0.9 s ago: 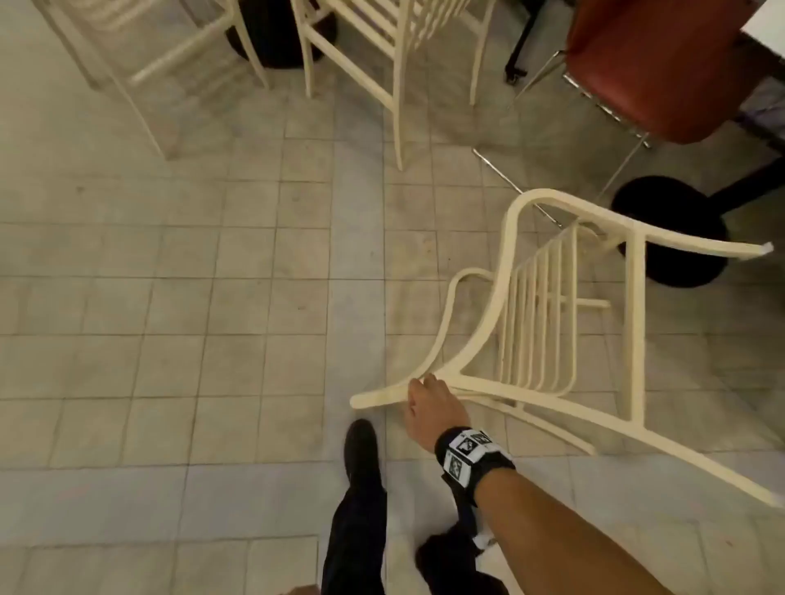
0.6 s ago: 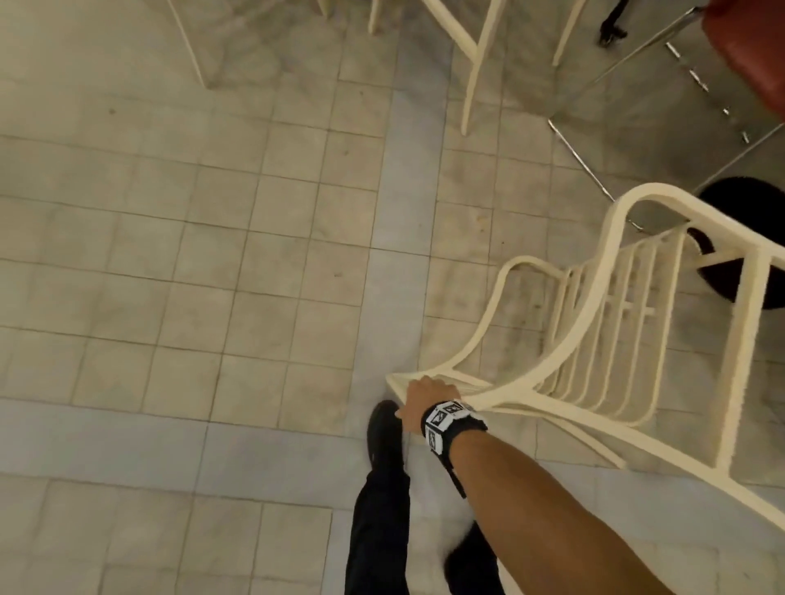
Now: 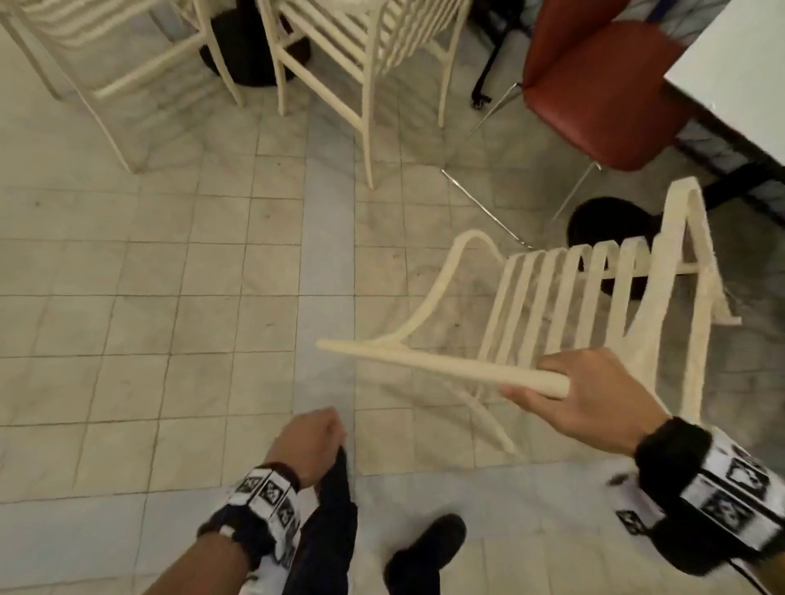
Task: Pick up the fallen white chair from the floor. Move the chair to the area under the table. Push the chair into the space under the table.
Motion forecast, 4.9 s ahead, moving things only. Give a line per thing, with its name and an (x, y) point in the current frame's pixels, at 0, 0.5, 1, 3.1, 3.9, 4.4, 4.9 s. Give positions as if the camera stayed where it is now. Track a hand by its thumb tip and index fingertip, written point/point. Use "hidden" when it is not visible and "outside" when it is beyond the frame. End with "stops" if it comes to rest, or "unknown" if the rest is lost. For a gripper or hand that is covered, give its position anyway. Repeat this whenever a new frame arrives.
white slatted armchair: (558, 337) (767, 491) (771, 533) (780, 392) outside outside outside
left hand: (345, 428)/(338, 442) (610, 440)/(600, 410) (645, 481)/(632, 455) (681, 407)/(672, 385) (726, 275)/(719, 264) (733, 262)/(706, 249) (730, 268)/(704, 247)
right hand: (503, 393)/(541, 412) outside outside outside outside outside outside

